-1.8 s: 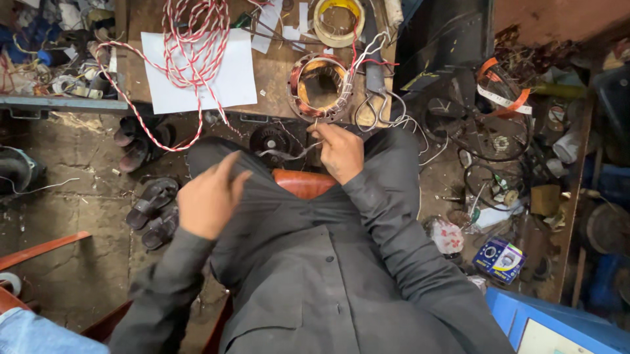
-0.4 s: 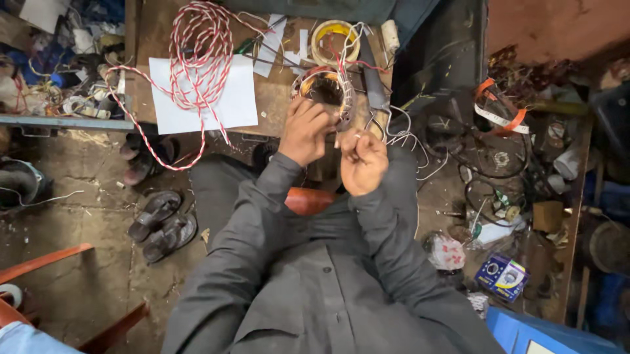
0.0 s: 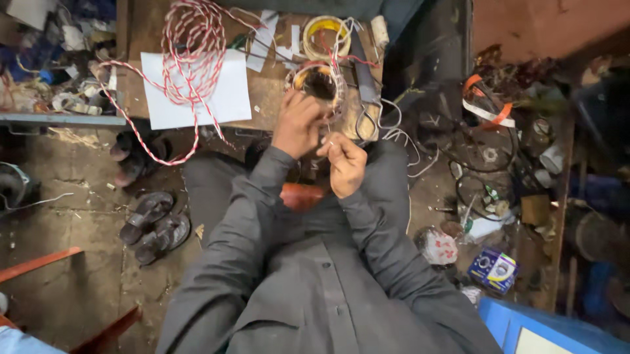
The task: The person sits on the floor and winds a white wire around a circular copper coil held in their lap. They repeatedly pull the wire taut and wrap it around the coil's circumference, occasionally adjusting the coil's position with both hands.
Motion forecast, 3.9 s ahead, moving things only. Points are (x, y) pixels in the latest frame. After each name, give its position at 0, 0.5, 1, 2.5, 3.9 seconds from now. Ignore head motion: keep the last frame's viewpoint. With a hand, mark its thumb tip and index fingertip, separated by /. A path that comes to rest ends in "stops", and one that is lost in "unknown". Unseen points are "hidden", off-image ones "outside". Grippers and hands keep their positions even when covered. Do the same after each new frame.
white binding wire: (329, 136) (334, 134) (338, 138) (443, 161) (325, 142)
left hand: (319, 120)/(325, 112) (324, 124)/(334, 108) (330, 117)/(328, 112) (320, 120)/(329, 111) (317, 148)/(323, 138)
right hand: (332, 146)/(323, 153) (329, 149)/(324, 153) (346, 135)/(338, 137) (560, 198)/(571, 196) (330, 145)/(330, 135)

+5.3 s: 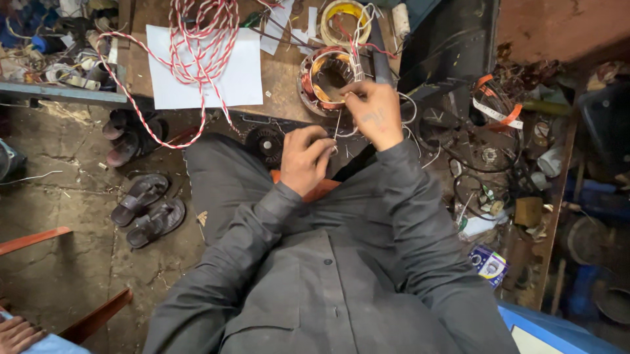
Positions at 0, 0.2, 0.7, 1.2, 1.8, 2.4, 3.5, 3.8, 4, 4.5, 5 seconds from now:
white binding wire: (337, 133) (336, 132) (334, 129) (338, 102) (339, 102) (334, 128) (315, 165) (296, 156) (302, 143) (302, 110) (320, 125)
left hand: (330, 149)/(331, 142) (329, 149)/(330, 143) (327, 149)/(332, 138) (320, 150)/(327, 141) (317, 144)/(321, 143) (326, 147)/(328, 141) (341, 148)/(338, 142) (326, 132)/(320, 126) (330, 141)/(327, 135) (309, 112)/(325, 109) (294, 137)/(306, 152)
right hand: (349, 92)/(343, 89) (350, 100)/(343, 92) (342, 105)/(333, 98) (331, 136)/(322, 126) (327, 139)/(313, 129) (346, 113)/(344, 105) (345, 143)/(349, 135) (341, 117)/(336, 108) (336, 100)/(338, 95) (330, 113)/(333, 98) (331, 112)/(335, 100)

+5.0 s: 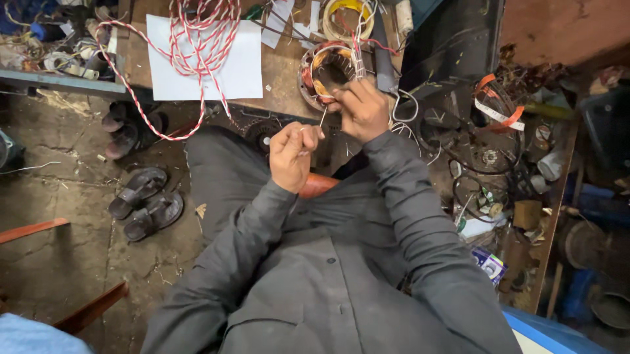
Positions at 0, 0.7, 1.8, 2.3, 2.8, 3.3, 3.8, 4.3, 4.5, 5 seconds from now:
white binding wire: (321, 120) (324, 124) (309, 147) (327, 145) (330, 123) (352, 133) (335, 122) (345, 129) (342, 144) (398, 152)
left hand: (294, 131)/(306, 147) (321, 144)/(328, 150) (342, 171)/(339, 165) (340, 185)/(336, 170) (333, 105)/(336, 89) (340, 104)/(340, 92) (329, 102)/(333, 96) (337, 112)/(337, 99) (334, 106)/(336, 101) (334, 103)/(337, 94)
right hand: (332, 108)/(336, 96) (329, 110)/(339, 95) (322, 108)/(327, 112) (332, 135)/(324, 124) (336, 135)/(333, 124) (399, 106)/(380, 108) (370, 136)/(352, 150) (348, 149)/(345, 150) (346, 175)/(344, 174) (438, 189)/(447, 192)

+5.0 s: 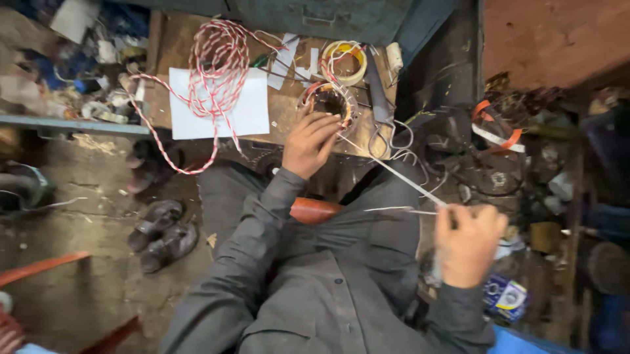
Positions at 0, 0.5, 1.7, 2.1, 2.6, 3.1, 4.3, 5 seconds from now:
white binding wire: (399, 175) (452, 186) (336, 158) (352, 163) (334, 155) stops
left hand: (336, 135)/(339, 127) (330, 138)/(336, 132) (327, 163)/(335, 157) (342, 167)/(349, 157) (328, 173)/(326, 168) (331, 175)/(329, 171) stops
right hand: (440, 209)/(450, 211) (557, 219)/(574, 219) (341, 160)/(339, 154) (368, 166)/(370, 159) (361, 117)/(356, 109) (354, 117)/(350, 115) (349, 121)/(347, 114) (344, 129)/(341, 126)

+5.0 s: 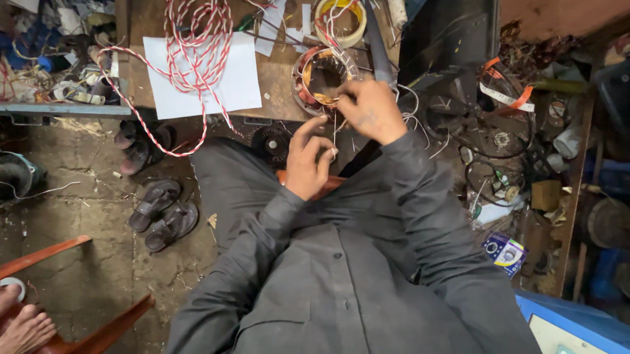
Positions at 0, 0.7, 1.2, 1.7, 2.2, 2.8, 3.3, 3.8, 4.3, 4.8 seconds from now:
white binding wire: (335, 131) (336, 138) (314, 158) (311, 113) (292, 129) (315, 142) (321, 132) (318, 138) (312, 186) (322, 196)
left hand: (332, 152)/(330, 148) (328, 151)/(331, 146) (334, 146)/(331, 141) (311, 124)/(304, 119) (291, 126)/(306, 125) (295, 153)/(304, 168) (324, 156)/(330, 159) (316, 158)/(323, 158) (342, 177)/(339, 170) (300, 273)/(332, 238)
right hand: (341, 98)/(339, 94) (338, 135)/(329, 125) (330, 225)/(307, 220) (332, 106)/(332, 98) (327, 113)/(327, 92) (325, 115)/(328, 99) (327, 107)/(328, 90) (327, 104)/(336, 101) (322, 112)/(327, 110) (337, 128)/(322, 118)

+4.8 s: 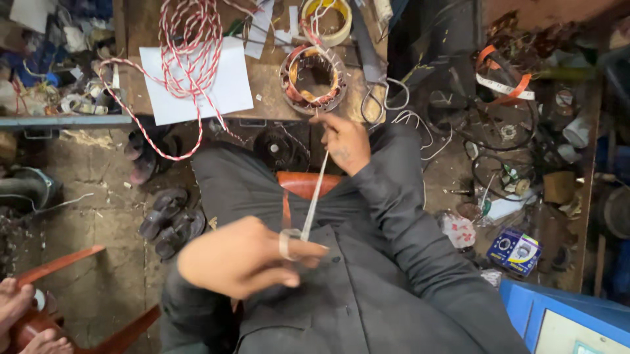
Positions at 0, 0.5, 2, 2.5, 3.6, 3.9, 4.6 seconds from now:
white binding wire: (315, 197) (303, 145) (338, 114) (331, 141) (348, 146) (391, 139) (420, 151)
left hand: (293, 273)/(322, 236) (294, 133)/(281, 98) (333, 99)/(324, 88) (328, 109)/(328, 84) (327, 100)/(324, 98) (323, 101)/(328, 95) (321, 105)/(329, 99)
right hand: (329, 129)/(314, 120) (328, 136)/(313, 121) (349, 129)/(341, 132) (326, 172)/(325, 168) (368, 187)/(373, 182) (447, 170)/(454, 166) (523, 157)/(532, 144)

